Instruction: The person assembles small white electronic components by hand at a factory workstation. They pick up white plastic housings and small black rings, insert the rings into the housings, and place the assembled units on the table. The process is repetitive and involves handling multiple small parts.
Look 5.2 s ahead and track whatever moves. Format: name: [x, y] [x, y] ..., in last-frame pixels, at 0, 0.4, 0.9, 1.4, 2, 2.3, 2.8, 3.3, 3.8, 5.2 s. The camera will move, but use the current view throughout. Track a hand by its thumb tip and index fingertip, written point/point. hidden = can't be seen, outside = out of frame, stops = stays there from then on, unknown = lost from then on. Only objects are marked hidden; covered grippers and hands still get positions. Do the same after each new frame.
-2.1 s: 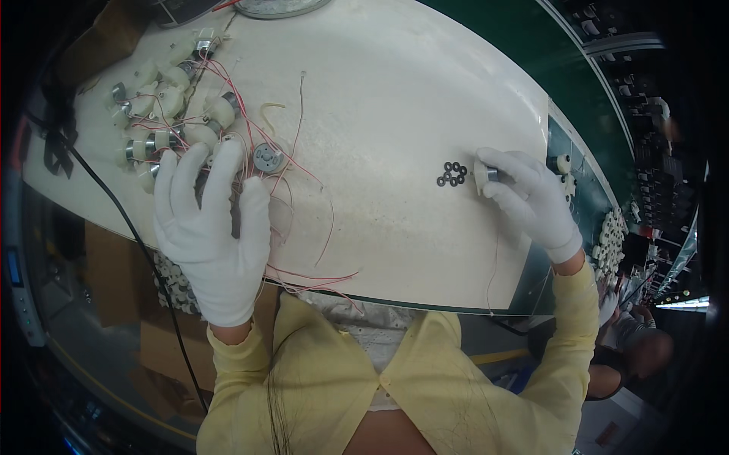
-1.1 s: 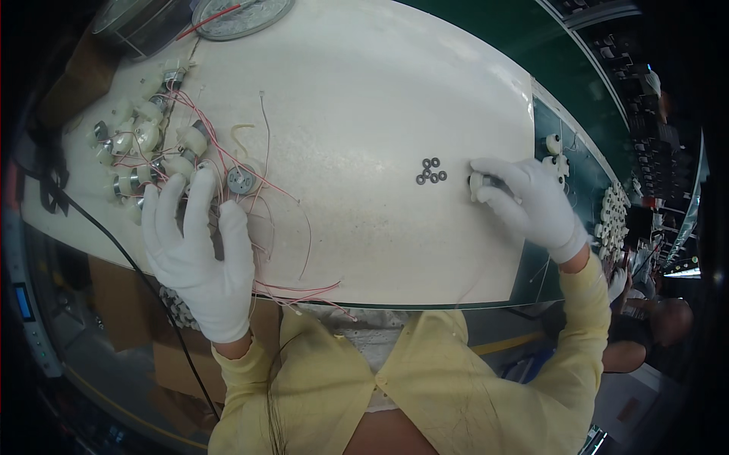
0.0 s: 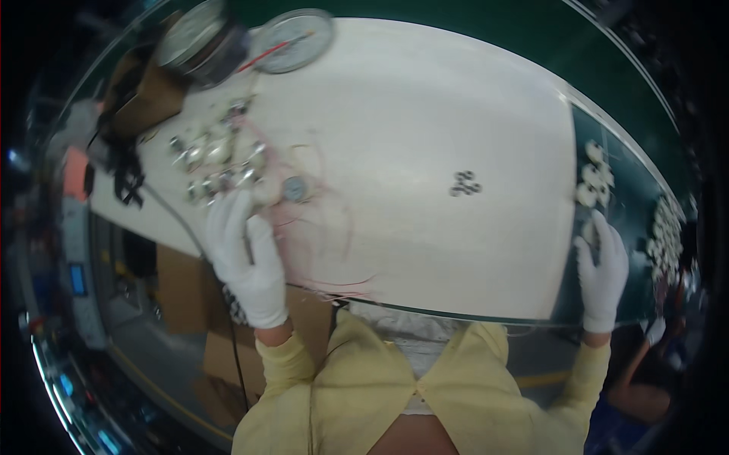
white geared motor with wires: [294, 188] hidden hidden hidden [539, 319] [595, 340] [521, 203] [505, 232] [487, 249] hidden
left hand: [255, 219]/[243, 195] [294, 191]/[286, 179] [362, 199]/[340, 190] [408, 253]/[385, 235] [452, 325]/[478, 303] [245, 157]/[236, 151] [278, 130]/[265, 133] [347, 220]/[333, 185] [321, 238]/[317, 217] [332, 262]/[322, 240]
right hand: [585, 243]/[597, 213] [614, 229]/[625, 204] [607, 240]/[621, 221] unknown

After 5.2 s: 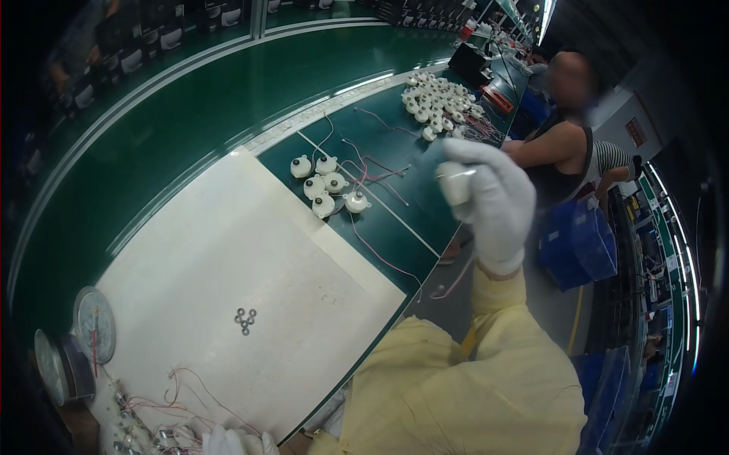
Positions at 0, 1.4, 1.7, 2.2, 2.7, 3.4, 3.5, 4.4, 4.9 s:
white geared motor with wires: [457, 185] [297, 293] [301, 293] [293, 292] [276, 289] [309, 314] [314, 314] [326, 277] [340, 227]
small black ring: hidden [251, 311] [251, 311] [251, 311] [251, 311] [289, 312] [295, 312] [324, 271] [324, 271]
left hand: [255, 430]/[232, 429] [225, 431]/[213, 430] [229, 429]/[217, 429] [239, 432]/[227, 427] [245, 433]/[228, 427] [238, 436]/[218, 429] [238, 436]/[218, 430] [233, 433]/[210, 422] [231, 434]/[210, 424]
right hand: [465, 170]/[441, 144] [300, 302]/[288, 284] [309, 305]/[298, 286] [301, 300]/[280, 280] [287, 297]/[258, 279] [313, 318]/[298, 305] [318, 319]/[306, 306] [355, 256]/[331, 242] [355, 247]/[328, 240]

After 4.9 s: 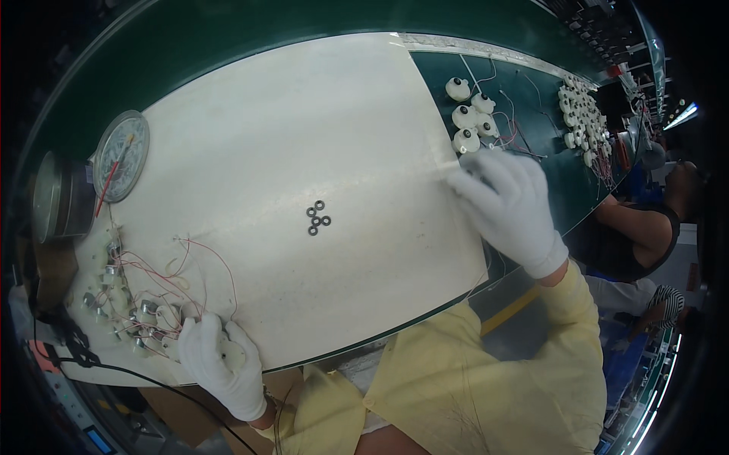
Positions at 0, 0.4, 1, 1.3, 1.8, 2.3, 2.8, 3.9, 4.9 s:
white geared motor with wires: [232, 355] [221, 417] [429, 324] [431, 206] [407, 201] [423, 191] [424, 191] hidden [371, 188]
left hand: [224, 328]/[208, 313] [205, 366]/[154, 392] [272, 305]/[251, 306] [178, 333]/[168, 341] [186, 296]/[163, 289] [200, 293]/[183, 288] [210, 329]/[190, 316] [196, 274]/[172, 252] [228, 293]/[199, 270]
right hand: [474, 201]/[459, 178] [492, 213]/[494, 156] [384, 295]/[397, 322] [429, 219]/[416, 192] [390, 172]/[387, 162] [450, 138]/[451, 128] [440, 212]/[407, 171] [431, 191]/[428, 187] [381, 193]/[359, 169]

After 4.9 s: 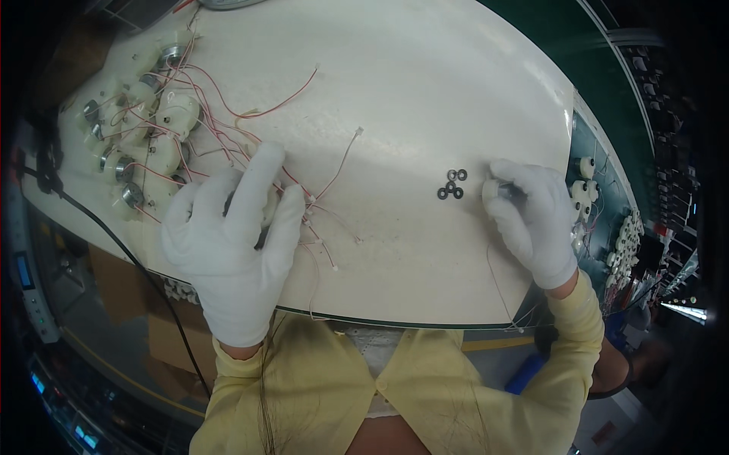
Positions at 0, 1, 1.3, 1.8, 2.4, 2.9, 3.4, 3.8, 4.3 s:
white geared motor with wires: [497, 191] [485, 194] [495, 206] [510, 218] [560, 269] [581, 221] [571, 216] hidden hidden
white geared motor with wires: [262, 208] [266, 211] [261, 210] [257, 208] [253, 204] [251, 196] [253, 213] stops
small black ring: [461, 174] [475, 192] [494, 201] [522, 214] [563, 215] [583, 216] hidden hidden hidden
left hand: [284, 194]/[275, 149] [277, 204]/[267, 156] [283, 198]/[272, 153] [266, 190]/[257, 149] [256, 186]/[245, 144] [246, 183]/[235, 141] [194, 203]/[174, 167] [230, 219]/[221, 187] [236, 227]/[223, 199]
right hand: [492, 199]/[496, 168] [496, 202]/[491, 179] [506, 218]/[495, 194] [512, 293]/[514, 260] [549, 276]/[568, 250] [585, 233]/[592, 200] [581, 226]/[585, 215] [591, 233]/[592, 218] [359, 233]/[312, 218]

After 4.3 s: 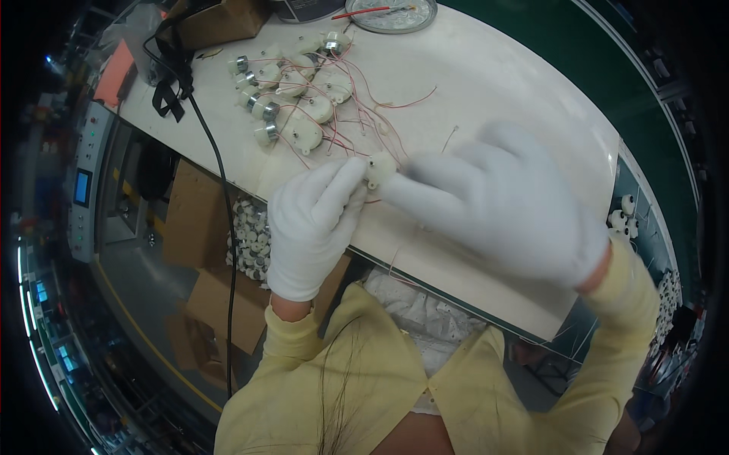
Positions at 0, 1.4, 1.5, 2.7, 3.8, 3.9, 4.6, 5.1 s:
white geared motor with wires: [379, 171] [578, 222] [574, 213] [543, 229] [551, 271] [556, 283] [625, 247] [625, 235]
small black ring: [524, 200] [524, 200] [524, 200] [531, 226] [561, 269] [566, 282] hidden hidden
left hand: [348, 192]/[354, 159] [356, 178]/[367, 147] [359, 175]/[369, 145] [356, 179]/[365, 146] [331, 170]/[339, 140] [328, 170]/[334, 138] [313, 169]/[320, 139] [301, 169]/[305, 140]
right hand: [451, 208]/[424, 182] [565, 240]/[573, 207] [561, 217]/[567, 191] [553, 250]/[548, 226] [537, 274]/[563, 251] [538, 282]/[559, 269] [626, 259]/[631, 237] [630, 227]/[633, 209]

